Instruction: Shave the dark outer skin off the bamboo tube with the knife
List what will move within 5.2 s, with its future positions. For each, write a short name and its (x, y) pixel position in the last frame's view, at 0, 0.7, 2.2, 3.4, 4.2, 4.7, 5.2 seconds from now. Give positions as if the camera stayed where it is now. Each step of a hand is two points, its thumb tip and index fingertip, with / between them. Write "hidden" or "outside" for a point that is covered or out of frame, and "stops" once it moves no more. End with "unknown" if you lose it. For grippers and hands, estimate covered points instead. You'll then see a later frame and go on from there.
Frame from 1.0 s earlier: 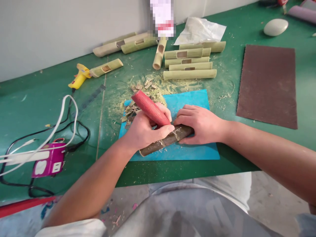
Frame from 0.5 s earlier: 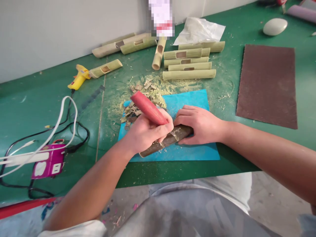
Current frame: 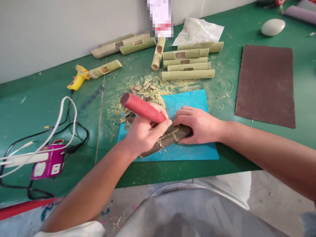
red-handled carving knife: (147, 111) (156, 111) (137, 130) (159, 123) (165, 115) (177, 108) (177, 93)
dark-skinned bamboo tube: (166, 140) (166, 141) (169, 129) (180, 110) (185, 115) (192, 116) (188, 113)
left hand: (169, 123)/(166, 123) (180, 126)/(171, 128) (159, 120)/(159, 117) (184, 112)/(181, 112) (190, 105)/(186, 110) (197, 99)/(189, 108) (200, 89)/(191, 99)
right hand: (178, 139)/(175, 131) (178, 139)/(176, 131) (180, 134)/(181, 125) (189, 120)/(194, 116) (188, 122)/(193, 118) (190, 118)/(196, 116) (189, 118)/(195, 114)

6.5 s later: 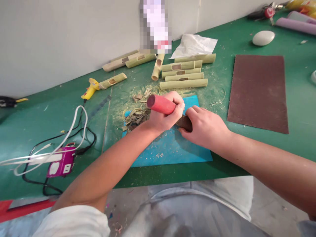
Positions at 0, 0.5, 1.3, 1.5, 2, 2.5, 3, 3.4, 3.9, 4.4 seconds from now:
red-handled carving knife: (164, 106) (166, 113) (165, 103) (156, 98) (164, 104) (163, 101) (162, 102) (163, 107) (134, 138) (130, 144)
dark-skinned bamboo tube: (181, 121) (184, 122) (183, 120) (181, 118) (182, 121) (182, 120) (181, 121) (181, 122) (162, 138) (154, 142)
left hand: (188, 105)/(181, 112) (190, 108)/(182, 113) (185, 100)/(178, 111) (181, 96)/(176, 109) (185, 100)/(180, 110) (185, 97)/(179, 108) (185, 98)/(180, 109) (185, 103)/(180, 112) (159, 123)/(158, 131) (149, 129)/(147, 138)
right hand: (184, 126)/(188, 122) (182, 125)/(187, 121) (182, 125)/(188, 122) (182, 126)/(188, 123) (182, 126)/(188, 122) (182, 126)/(188, 122) (181, 126)/(187, 122) (182, 128)/(188, 123) (166, 143)/(173, 138) (157, 146)/(165, 141)

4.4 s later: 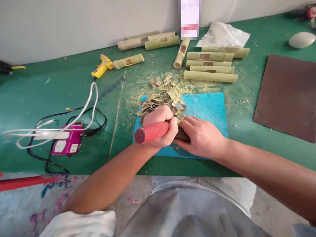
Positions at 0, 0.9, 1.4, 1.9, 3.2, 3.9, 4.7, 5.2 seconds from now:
red-handled carving knife: (155, 131) (150, 125) (144, 119) hidden hidden (164, 124) (163, 123) (172, 143)
dark-skinned bamboo tube: (179, 133) (176, 131) (173, 129) (172, 129) (174, 131) (179, 133) stops
left hand: (176, 118)/(172, 128) (175, 113)/(171, 123) (171, 110)/(167, 122) unknown
right hand: (175, 138)/(182, 133) (173, 138)/(181, 134) (174, 138)/(183, 135) (174, 138)/(182, 135) (174, 138)/(183, 135) (192, 105)/(190, 104) (191, 108)/(187, 104) (192, 108)/(187, 104)

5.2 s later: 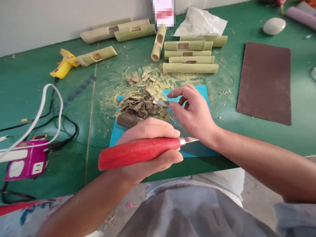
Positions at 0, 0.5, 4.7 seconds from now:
red-handled carving knife: (147, 149) (146, 152) (118, 123)
dark-skinned bamboo tube: (138, 124) (138, 124) (151, 134)
left hand: (181, 157)/(177, 136) (179, 161)/(173, 139) (144, 124)/(144, 116)
right hand: (174, 104)/(168, 100) (171, 107)/(165, 105) (160, 142)/(169, 136)

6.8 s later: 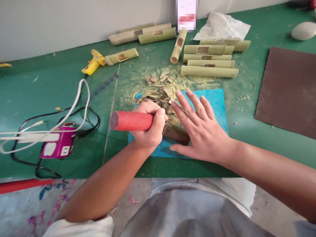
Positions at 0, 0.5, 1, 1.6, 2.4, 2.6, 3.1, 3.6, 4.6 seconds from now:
red-handled carving knife: (137, 122) (137, 122) (137, 122) (137, 121) (137, 122) (141, 121) (137, 122) (140, 116) (139, 120)
right hand: (168, 149)/(171, 105) (169, 151)/(177, 100) (169, 149)/(177, 100) (169, 150)/(174, 103) (173, 142)/(177, 133) (173, 141)/(177, 133) (172, 140)/(175, 131) stops

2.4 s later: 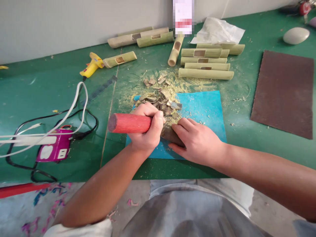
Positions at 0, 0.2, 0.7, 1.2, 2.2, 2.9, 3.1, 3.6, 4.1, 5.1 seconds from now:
red-handled carving knife: (135, 124) (138, 123) (134, 125) (138, 118) (137, 122) (139, 122) (142, 123) (133, 117) (140, 117) (139, 121)
left hand: (161, 112)/(159, 122) (165, 113)/(160, 121) (161, 114)/(160, 122) (163, 114)/(160, 118) (160, 115)/(160, 120) (163, 116)/(162, 119) (167, 116)/(163, 119) (152, 109)/(154, 121) (163, 111)/(162, 117) (163, 112)/(162, 118)

